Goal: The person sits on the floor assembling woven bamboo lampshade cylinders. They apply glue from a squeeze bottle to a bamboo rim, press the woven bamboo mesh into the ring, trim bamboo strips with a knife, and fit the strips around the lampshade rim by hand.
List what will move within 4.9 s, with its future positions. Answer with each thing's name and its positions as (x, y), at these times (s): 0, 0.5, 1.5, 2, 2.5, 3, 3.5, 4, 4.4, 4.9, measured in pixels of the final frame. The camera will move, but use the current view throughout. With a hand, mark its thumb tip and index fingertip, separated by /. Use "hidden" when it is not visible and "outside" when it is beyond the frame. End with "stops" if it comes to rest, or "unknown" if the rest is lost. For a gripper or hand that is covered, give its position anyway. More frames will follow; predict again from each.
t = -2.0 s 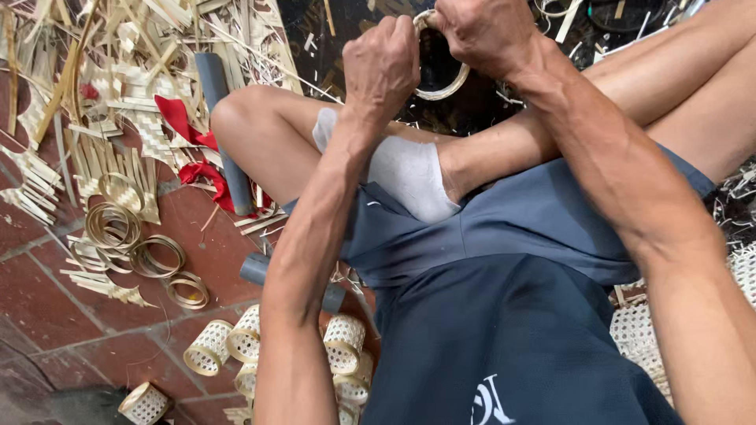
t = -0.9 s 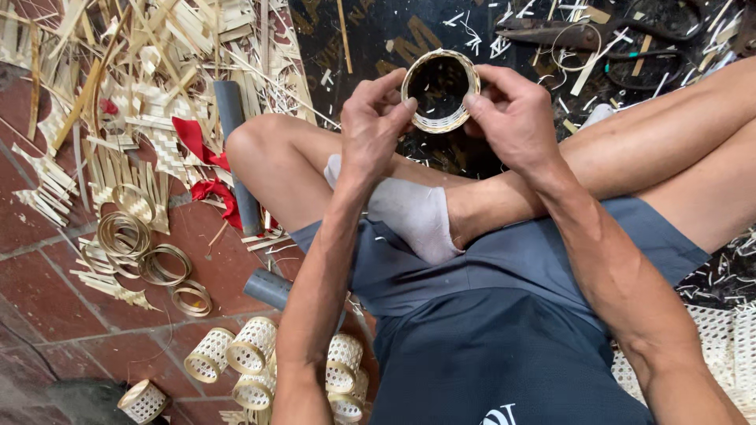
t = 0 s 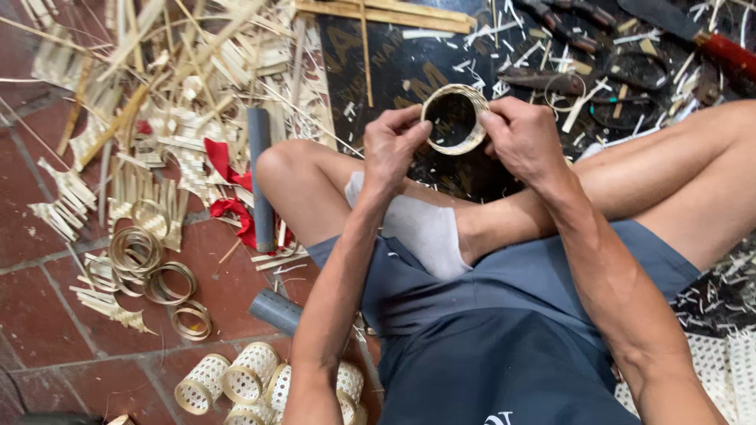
woven bamboo cylinder with rims: (455, 119) (457, 117) (472, 144) (456, 133) (460, 132) (447, 121) (452, 119) (451, 123) (448, 124) (454, 128)
round woven bamboo disc: hidden hidden hidden hidden outside (447, 119) (452, 119) (451, 123) (448, 124) (454, 128)
left hand: (426, 122)/(423, 108) (431, 122)/(428, 113) (448, 148)/(445, 131) (429, 118)/(427, 108) (422, 125)/(423, 115) (416, 116)/(421, 102) (422, 118)/(425, 104) (438, 138)/(424, 112) (436, 136)/(422, 105) (445, 146)/(423, 104)
right hand: (484, 116)/(481, 115) (488, 112)/(485, 115) (484, 129)/(496, 120) unknown

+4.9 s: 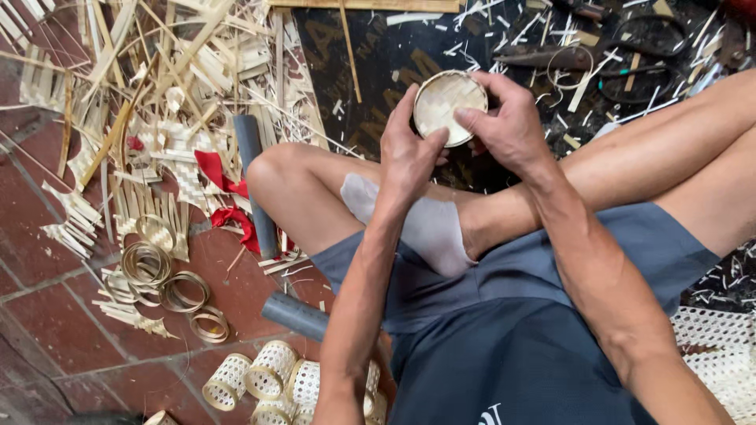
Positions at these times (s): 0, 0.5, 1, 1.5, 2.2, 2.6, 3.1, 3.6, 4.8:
woven bamboo cylinder with rims: (451, 110) (452, 119) (458, 119) (458, 115) (460, 115) (464, 105) (469, 186) (495, 200) (521, 204)
round woven bamboo disc: (451, 110) (452, 120) (459, 122) (459, 119) (461, 119) (464, 107) (477, 225) hidden hidden
left hand: (442, 130)/(416, 86) (437, 114)/(417, 100) (456, 93)/(451, 73) (454, 90)/(449, 71) (458, 86)/(453, 69) (457, 75)/(454, 59) (462, 222)/(449, 207) (494, 246)/(491, 235) (507, 248)/(517, 240)
right hand: (457, 112)/(464, 79) (471, 100)/(469, 79) (468, 94)/(458, 77) (467, 88)/(455, 76) (470, 85)/(458, 75) (475, 80)/(464, 65) (500, 211)/(499, 197) (530, 241)/(533, 230) (541, 253)/(551, 239)

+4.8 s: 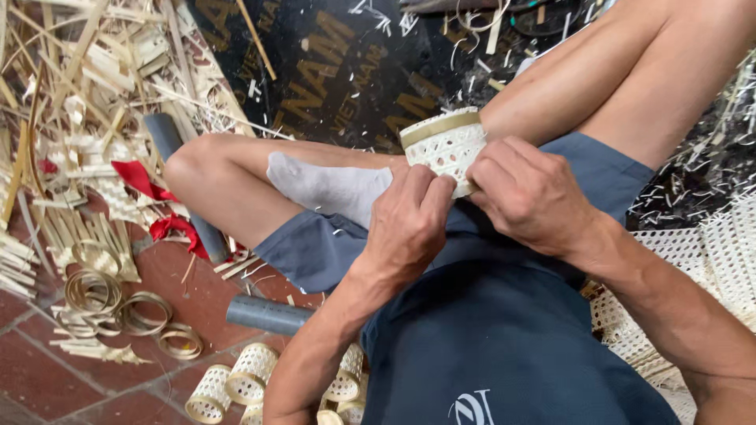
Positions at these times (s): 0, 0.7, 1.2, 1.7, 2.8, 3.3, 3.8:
woven bamboo cylinder with rims: (446, 150) (455, 148) (456, 120) (393, 88) (383, 87) (382, 44) (379, 25)
round woven bamboo disc: hidden hidden (459, 152) (393, 89) (382, 89) (383, 46) (379, 27)
left hand: (442, 198)/(449, 187) (442, 197)/(440, 183) (431, 162)/(418, 145) (358, 86)/(358, 70) (358, 81)/(347, 60) (359, 72)/(350, 56) (346, 62)/(337, 48)
right hand: (475, 196)/(479, 179) (485, 190)/(500, 174) (483, 139)/(499, 128) (418, 87)/(433, 82) (384, 55)/(371, 40) (411, 32)/(412, 20) (413, 9)/outside

